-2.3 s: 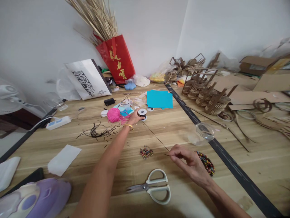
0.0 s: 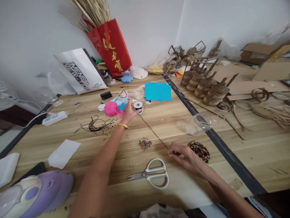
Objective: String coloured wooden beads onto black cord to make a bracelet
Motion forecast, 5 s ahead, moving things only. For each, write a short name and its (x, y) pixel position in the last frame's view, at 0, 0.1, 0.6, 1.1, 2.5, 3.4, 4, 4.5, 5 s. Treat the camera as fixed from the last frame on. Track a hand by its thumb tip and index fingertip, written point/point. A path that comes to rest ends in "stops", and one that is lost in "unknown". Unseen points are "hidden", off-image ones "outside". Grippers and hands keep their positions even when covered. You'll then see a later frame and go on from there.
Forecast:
length of black cord: (154, 133) (152, 130) (146, 124) (147, 126) stops
left hand: (140, 110)/(134, 99) (137, 109)/(132, 101) (141, 136)/(143, 134) (144, 139)/(145, 139) (145, 146)/(143, 146) stops
right hand: (169, 155)/(169, 158) (164, 150)/(162, 151) (151, 139)/(149, 139) (151, 138)/(151, 140) (149, 146)/(148, 148) stops

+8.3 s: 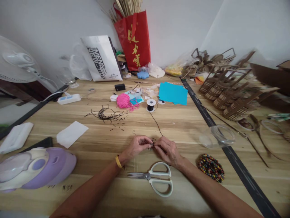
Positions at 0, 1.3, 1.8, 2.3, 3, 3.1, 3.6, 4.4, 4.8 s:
left hand: (154, 147)/(152, 145) (154, 147)/(153, 145) (155, 149)/(152, 145) (155, 147)/(153, 148) (155, 147)/(152, 147) (155, 146)/(152, 147) (147, 137)/(146, 138) (148, 140)/(150, 140) (147, 141)/(149, 141)
right hand: (156, 147)/(155, 148) (155, 148)/(153, 147) (154, 149)/(156, 150) (155, 150)/(154, 150) (155, 149)/(154, 148) (155, 148)/(154, 148) (159, 141)/(157, 142) (160, 137)/(159, 137) (160, 137)/(160, 139)

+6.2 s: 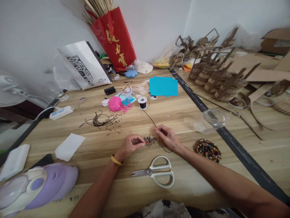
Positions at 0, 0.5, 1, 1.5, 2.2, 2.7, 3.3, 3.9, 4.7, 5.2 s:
small wooden bead: (145, 143) (148, 148) stops
left hand: (146, 145)/(144, 145) (148, 149)/(148, 150) (147, 147)/(147, 148) stops
right hand: (156, 131)/(156, 133) (161, 125)/(162, 128) (166, 122)/(168, 125) (159, 128)/(161, 130) (152, 149)/(152, 151) (152, 148)/(150, 149) stops

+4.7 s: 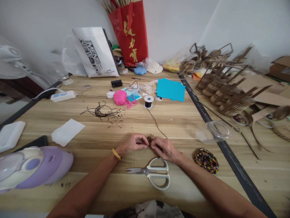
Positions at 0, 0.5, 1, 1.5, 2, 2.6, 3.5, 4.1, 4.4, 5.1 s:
left hand: (149, 149)/(147, 146) (149, 149)/(148, 146) (150, 149)/(148, 146) (150, 149)/(148, 146) (150, 149)/(147, 146) (150, 150)/(147, 146) (151, 149)/(148, 148) (151, 147)/(147, 147) (151, 145)/(147, 145) (157, 163)/(155, 162)
right hand: (153, 147)/(152, 148) (152, 147)/(151, 148) (152, 147)/(152, 148) (153, 147)/(152, 149) (153, 147)/(152, 149) (152, 148)/(151, 149) (151, 155)/(155, 155) (151, 149)/(150, 149) (153, 145)/(152, 146) (155, 140)/(154, 141)

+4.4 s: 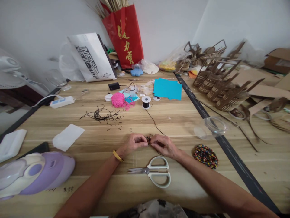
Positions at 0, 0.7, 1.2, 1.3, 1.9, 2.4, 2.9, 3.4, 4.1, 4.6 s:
white-handled scissors: (152, 171) (152, 171) (153, 179) stops
left hand: (150, 145)/(147, 145) (157, 162)/(155, 161) (155, 168)/(154, 167) (157, 170)/(155, 169) (146, 146)/(147, 148) (147, 146)/(148, 147) (149, 144)/(147, 143) (149, 145)/(147, 143) stops

